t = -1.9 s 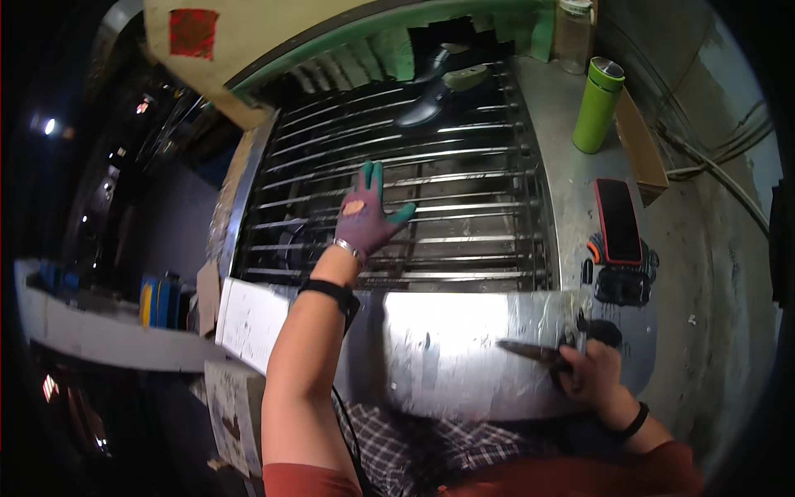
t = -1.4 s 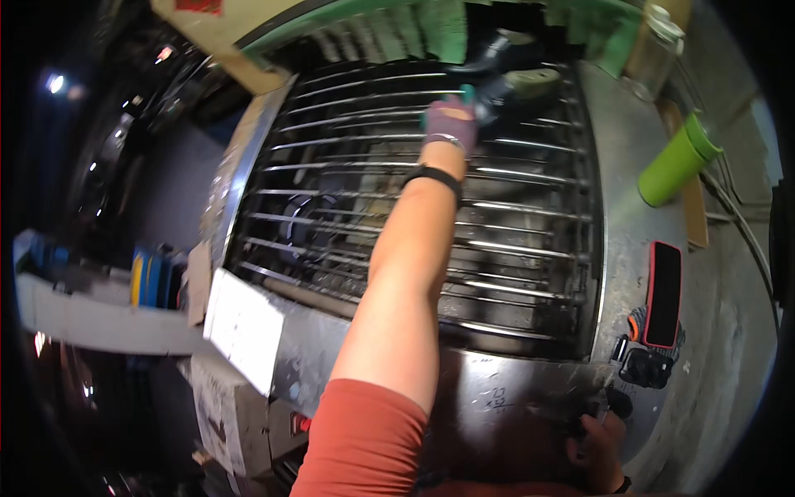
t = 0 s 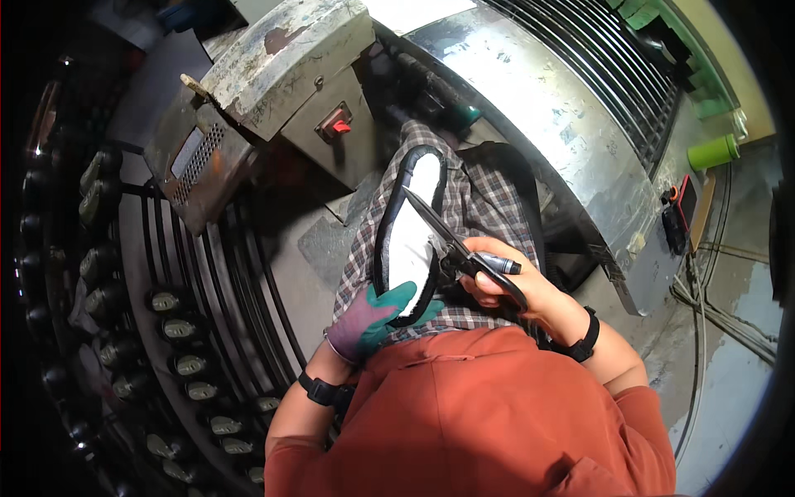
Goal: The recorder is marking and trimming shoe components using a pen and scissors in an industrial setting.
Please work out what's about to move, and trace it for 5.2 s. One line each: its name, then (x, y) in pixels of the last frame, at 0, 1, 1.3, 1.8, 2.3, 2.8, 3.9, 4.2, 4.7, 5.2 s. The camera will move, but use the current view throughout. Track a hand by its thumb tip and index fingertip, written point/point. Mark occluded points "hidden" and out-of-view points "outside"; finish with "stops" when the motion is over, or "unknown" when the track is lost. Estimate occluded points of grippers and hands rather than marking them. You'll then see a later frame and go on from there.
black-handled scissors: (460, 252) (459, 269) (461, 280) (532, 192) (446, 252) (425, 225) (418, 270) (487, 203) (616, 205) (609, 226)
silver marker pen: (494, 262) (499, 265) (500, 263) (524, 208) (473, 256) (454, 225) (444, 263) (523, 198) (634, 219) (626, 254)
black shoe with white insole: (411, 230) (400, 238) (400, 239) (437, 224) (394, 247) (253, 386) hidden hidden hidden hidden
left hand: (405, 300)/(417, 274) (398, 310)/(418, 272) (404, 314)/(421, 275) (396, 317)/(397, 262) (416, 256)/(406, 232) (238, 393)/(235, 383) (278, 476)/(279, 488) (224, 416)/(213, 424) (473, 64)/(465, 25) (623, 62)/(626, 25)
right hand: (476, 282)/(458, 252) (496, 285)/(480, 261) (509, 290)/(483, 273) (535, 204)/(518, 185) (450, 276)/(444, 235) (434, 246)/(421, 216) (438, 284)/(418, 259) (513, 225)/(508, 191) (618, 232)/(630, 212) (611, 251)/(623, 243)

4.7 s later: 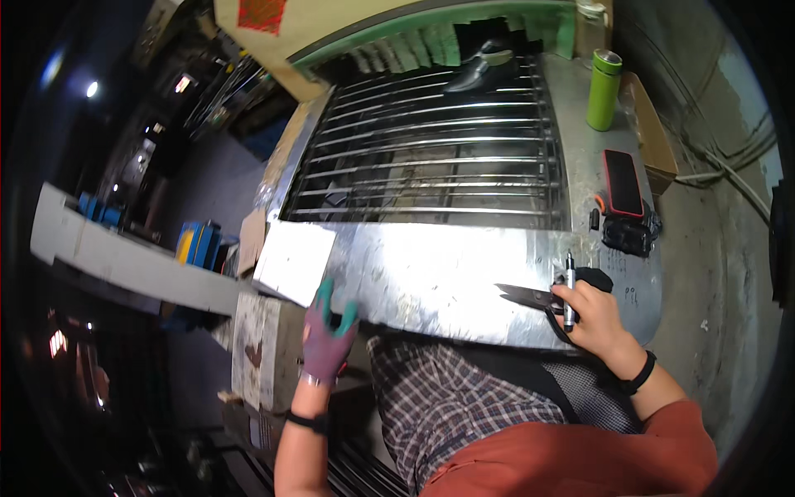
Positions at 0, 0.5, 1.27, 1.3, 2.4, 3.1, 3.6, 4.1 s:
black-handled scissors: (542, 299) (560, 303) (570, 281) (567, 279) (439, 446) (444, 435) (454, 429) (450, 432)
silver marker pen: (569, 292) (591, 312) (595, 284) (595, 282) (462, 446) (463, 429) (479, 424) (469, 423)
black shoe with white insole: (479, 72) (479, 72) (454, 173) (447, 189) (398, 440) stops
left hand: (355, 310)/(330, 282) (476, 114)/(447, 74) (453, 196)/(453, 207) (446, 215)/(447, 221) (421, 466)/(433, 447) (420, 470)/(429, 446) stops
right hand: (560, 316)/(558, 294) (573, 325)/(582, 306) (584, 301)/(585, 275) (583, 299)/(584, 273) (457, 464)/(440, 444) (466, 442)/(441, 431) (481, 434)/(457, 425) (480, 431)/(454, 426)

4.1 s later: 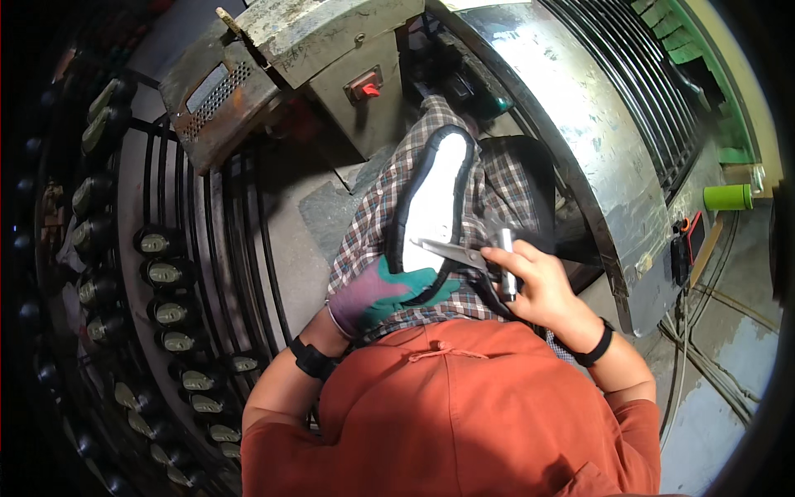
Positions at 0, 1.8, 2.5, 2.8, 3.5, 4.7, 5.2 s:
black-handled scissors: (472, 258) (508, 186) (615, 207) (639, 240) hidden (497, 247) (472, 245)
silver marker pen: (507, 263) (529, 201) (632, 223) (651, 256) hidden (527, 272) (504, 266)
black shoe with white insole: (434, 211) hidden hidden hidden hidden (227, 323) (227, 323)
black shoe with white insole: (693, 89) (693, 89) (693, 89) (693, 89) (682, 87) (450, 213) (433, 208)
left hand: (422, 283)/(439, 251) (230, 338)/(227, 341) (340, 127)/(337, 101) (597, 66)/(598, 37) (658, 81)/(666, 68) (398, 227)/(440, 232) (391, 230)/(437, 242)
right hand: (503, 283)/(490, 254) (512, 207)/(517, 185) (612, 232)/(627, 211) (634, 262)/(648, 247) (613, 298)/(619, 281) (505, 290)/(498, 249) (483, 283)/(472, 247)

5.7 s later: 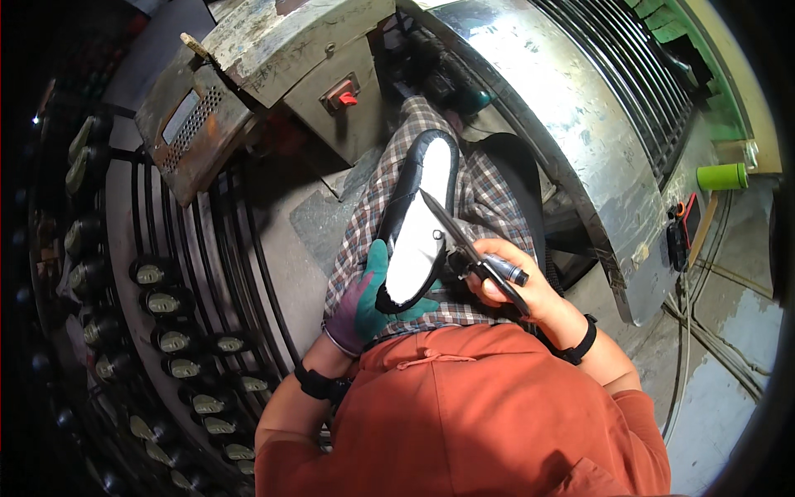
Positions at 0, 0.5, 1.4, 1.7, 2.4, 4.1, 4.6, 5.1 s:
black-handled scissors: (470, 251) (461, 248) (468, 263) (475, 263) (478, 259) (535, 184) (412, 234) (470, 195)
silver marker pen: (502, 267) (498, 246) (505, 255) (515, 258) (520, 253) hidden (445, 244) (494, 201)
black shoe with white insole: (419, 221) (421, 221) (418, 219) (423, 221) (423, 220) (458, 229) (388, 230) (256, 366)
left hand: (377, 252)/(417, 250) (375, 253)/(408, 247) (364, 239)/(418, 248) (370, 242)/(417, 247) (376, 242)/(419, 248) (381, 254)/(367, 216) (356, 250)/(369, 235) (245, 366)/(243, 358)
right hand: (482, 287)/(469, 250) (509, 269)/(486, 243) (508, 283)/(486, 256) (524, 285)/(493, 258) (526, 282)/(494, 255) (522, 225)/(515, 204) (423, 263)/(416, 227) (479, 213)/(473, 190)

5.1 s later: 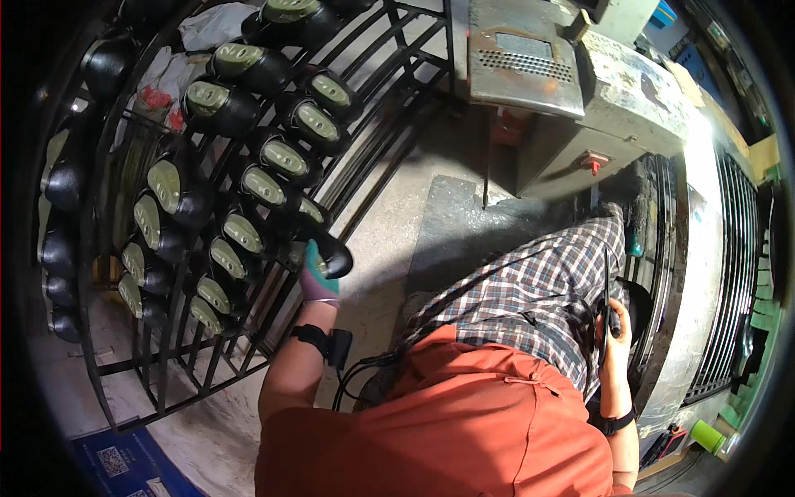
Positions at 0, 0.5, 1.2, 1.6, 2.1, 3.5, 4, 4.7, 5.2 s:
black-handled scissors: (606, 304) (605, 318) (603, 343) (660, 363) (650, 409) (660, 397) (604, 354) (599, 349) (596, 349)
silver marker pen: (615, 322) (615, 334) (614, 344) (659, 385) (646, 426) (654, 419) (607, 379) (604, 373) (610, 368)
black shoe with white insole: (748, 350) (748, 350) (748, 350) (748, 350) (748, 350) (693, 327) (623, 312) (623, 304) (623, 302)
left hand: (310, 243)/(311, 235) (293, 248)/(291, 243) (297, 263)/(292, 264) (493, 199)/(501, 177) (716, 310)/(729, 288) (642, 330)/(634, 312) (573, 323)/(576, 322) (581, 325)/(572, 321) (582, 325)/(570, 318)
right hand: (600, 320)/(610, 303) (596, 334)/(607, 314) (598, 342)/(610, 315) (645, 385)/(663, 374) (637, 419)/(652, 418) (645, 413)/(663, 407) (593, 381)/(602, 353) (589, 374)/(597, 348) (594, 381)/(612, 357)

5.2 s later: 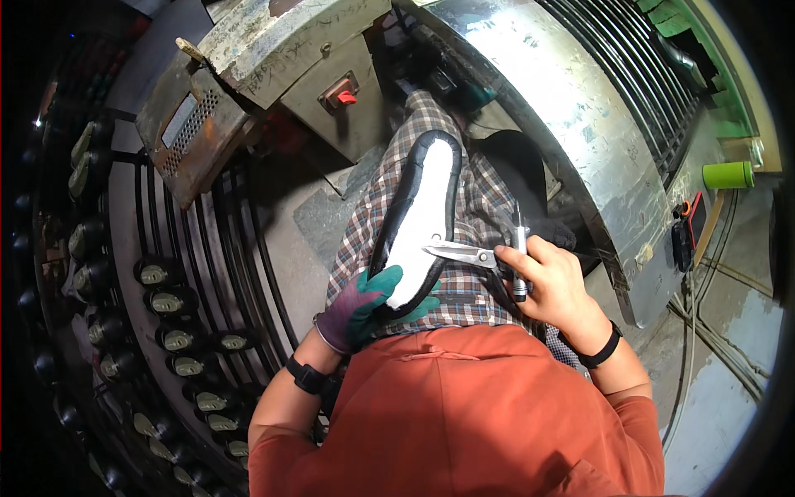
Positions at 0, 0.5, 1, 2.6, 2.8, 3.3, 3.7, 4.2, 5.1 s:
black-handled scissors: (481, 257) (472, 268) (451, 242) (533, 199) (512, 188) (514, 231) (606, 197) (622, 240) (629, 282)
silver marker pen: (518, 258) (511, 265) (490, 260) (550, 209) (532, 199) (529, 223) (628, 209) (635, 262) (637, 277)
black shoe with white insole: (417, 224) (413, 227) (422, 220) (242, 309) (250, 336) hidden hidden hidden hidden
left hand: (393, 290)/(419, 262) (394, 286)/(416, 258) (407, 289)/(417, 260) (233, 305)/(232, 310) (240, 329)/(243, 333) (248, 325)/(247, 345) (292, 171)/(284, 146) (626, 62)/(621, 26) (676, 102)/(646, 68)
right hand: (517, 282)/(504, 252) (517, 289)/(495, 261) (470, 274)/(467, 239) (527, 214)/(530, 191) (511, 207)/(512, 183) (511, 239)/(511, 208) (611, 224)/(625, 200) (619, 265)/(636, 249) (623, 279)/(639, 269)

